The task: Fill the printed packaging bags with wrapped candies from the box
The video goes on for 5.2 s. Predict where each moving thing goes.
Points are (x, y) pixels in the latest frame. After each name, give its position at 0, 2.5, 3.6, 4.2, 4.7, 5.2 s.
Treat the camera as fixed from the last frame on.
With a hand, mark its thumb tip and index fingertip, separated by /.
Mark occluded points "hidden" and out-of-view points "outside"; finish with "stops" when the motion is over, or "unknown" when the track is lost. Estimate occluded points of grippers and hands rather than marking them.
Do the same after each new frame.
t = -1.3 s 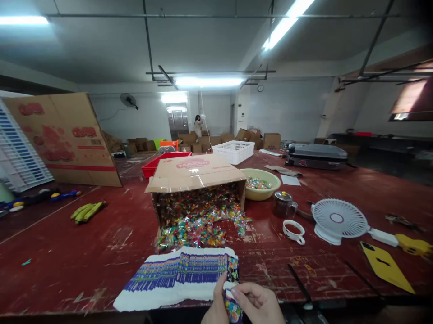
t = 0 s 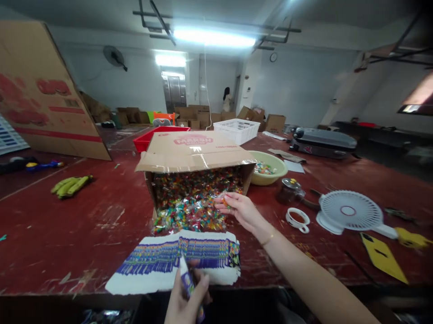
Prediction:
purple printed candy package: (190, 286) (243, 293) hidden hidden hidden hidden
purple printed candy package: (234, 254) (234, 254) (236, 261) (253, 305) (236, 305) (234, 310)
right hand: (223, 196)/(220, 197) (246, 279)/(240, 281) (233, 264)/(236, 248) (258, 300)/(249, 283) (252, 283)/(249, 289) (242, 297)/(233, 289)

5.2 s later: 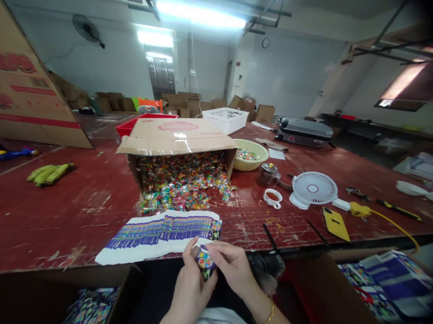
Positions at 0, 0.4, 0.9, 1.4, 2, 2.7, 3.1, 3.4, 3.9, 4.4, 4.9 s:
purple printed candy package: (205, 261) (207, 257) (196, 241) (202, 245) (202, 249) (207, 253) (190, 262) hidden hidden hidden hidden
purple printed candy package: (215, 229) (215, 229) (215, 229) (215, 229) (215, 229) (215, 229) (215, 229) (217, 227) (231, 245) (214, 256) (210, 263)
clear packet of colorful candies: hidden hidden (224, 194) (213, 227) hidden hidden hidden hidden hidden hidden hidden
left hand: (210, 267)/(197, 240) (214, 264)/(204, 235) (204, 235)/(198, 228) (202, 251)/(198, 234) (209, 252)/(199, 233) (208, 258)/(202, 234) (192, 264)/(188, 243) (111, 282)/(83, 274) (228, 259)/(226, 233) (221, 264)/(221, 262) (217, 269)/(204, 245)
right hand: (211, 251)/(206, 247) (214, 251)/(210, 248) (221, 204)/(220, 197) (220, 216)/(215, 217) (211, 239)/(208, 244) (210, 247)/(206, 237) (194, 270)/(189, 252) (209, 236)/(216, 221) (238, 237)/(237, 226) (223, 249)/(222, 248) (216, 255)/(209, 256)

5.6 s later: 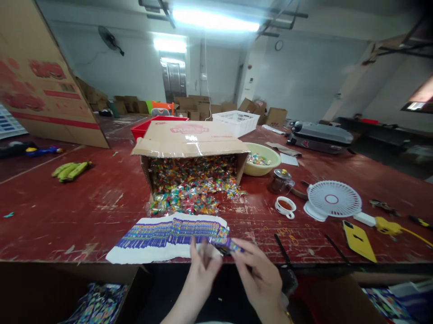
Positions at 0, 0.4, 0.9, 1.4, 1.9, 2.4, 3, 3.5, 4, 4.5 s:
purple printed candy package: (228, 245) (205, 260) (203, 244) (207, 246) (213, 254) (216, 258) (209, 264) hidden hidden hidden
purple printed candy package: (222, 236) (222, 236) (222, 236) (222, 236) (222, 236) (222, 236) (222, 236) (223, 237) (233, 273) (227, 278)
clear packet of colorful candies: hidden (230, 192) (229, 228) (218, 241) (222, 236) hidden hidden hidden hidden hidden
left hand: (218, 250)/(207, 236) (214, 251)/(209, 247) (220, 243)/(210, 235) (224, 243)/(212, 239) (212, 263)/(208, 244) (220, 263)/(212, 244) (215, 263)/(207, 242) (147, 275)/(131, 257) (229, 293)/(232, 259) (236, 291)/(223, 249)
right hand: (236, 267)/(231, 266) (230, 199)/(226, 195) (236, 221)/(235, 217) (227, 241)/(228, 236) (226, 232)/(227, 231) (217, 245)/(213, 240) (214, 263)/(205, 252) (220, 234)/(230, 228) (237, 269)/(230, 261) (234, 253)/(233, 260)

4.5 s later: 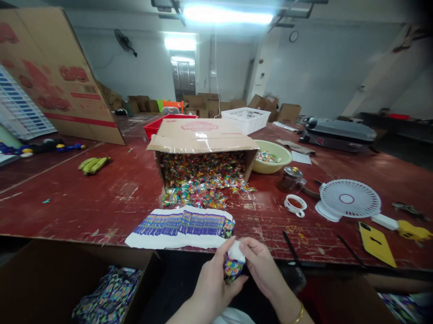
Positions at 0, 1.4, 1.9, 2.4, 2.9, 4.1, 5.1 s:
purple printed candy package: (234, 265) (227, 254) (205, 237) (204, 237) (207, 239) (223, 251) (216, 235)
clear packet of colorful candies: hidden hidden hidden (236, 198) (240, 230) (238, 229) (239, 237)
left hand: (242, 278)/(231, 240) (233, 262)/(228, 237) (214, 237)/(211, 234) (219, 235)/(209, 233) (221, 242)/(212, 234) (229, 259)/(222, 247) (233, 235)/(222, 230)
right hand: (241, 243)/(240, 249) (233, 254)/(228, 245) (235, 219)/(230, 208) (237, 195)/(236, 193) (244, 223)/(243, 216) (244, 226)/(245, 225) (246, 229)/(248, 231)

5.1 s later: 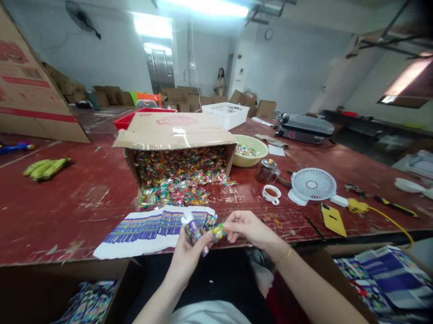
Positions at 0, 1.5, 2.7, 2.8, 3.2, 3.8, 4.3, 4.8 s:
purple printed candy package: (196, 234) (179, 243) (187, 246) (186, 245) (185, 248) (203, 251) (188, 251) (194, 254)
clear packet of colorful candies: hidden (224, 184) (208, 245) (208, 243) (214, 236) (215, 229) (254, 161) hidden
left hand: (212, 231)/(201, 228) (195, 240)/(182, 236) (213, 254)/(198, 238) (209, 252)/(195, 237) (197, 250)/(184, 237) (207, 256)/(199, 238) (195, 252)/(187, 240) (199, 255)/(193, 242)
right hand: (225, 224)/(228, 225) (222, 182)/(222, 182) (207, 238)/(208, 241) (209, 235)/(210, 237) (216, 224)/(218, 231) (216, 223)/(221, 226) (249, 156)/(247, 159) (226, 178)/(225, 179)

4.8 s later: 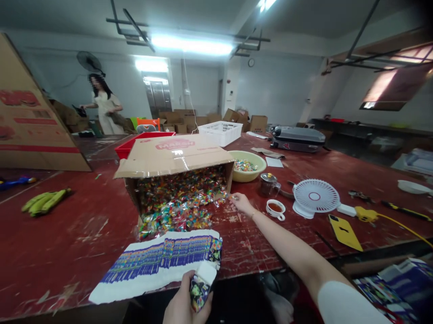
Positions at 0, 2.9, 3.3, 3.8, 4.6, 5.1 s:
purple printed candy package: (200, 290) (189, 292) hidden hidden hidden hidden
purple printed candy package: (215, 249) (215, 249) (215, 249) (219, 257) (207, 299) (211, 302)
left hand: (207, 291)/(199, 275) (203, 299)/(188, 269) outside/(79, 322) (230, 284)/(212, 249) (221, 312)/(211, 287) (218, 311)/(203, 275)
right hand: (228, 198)/(227, 198) (197, 318)/(186, 278) (194, 287)/(199, 258) (220, 249)/(225, 250) (217, 280)/(217, 284) (212, 276)/(209, 279)

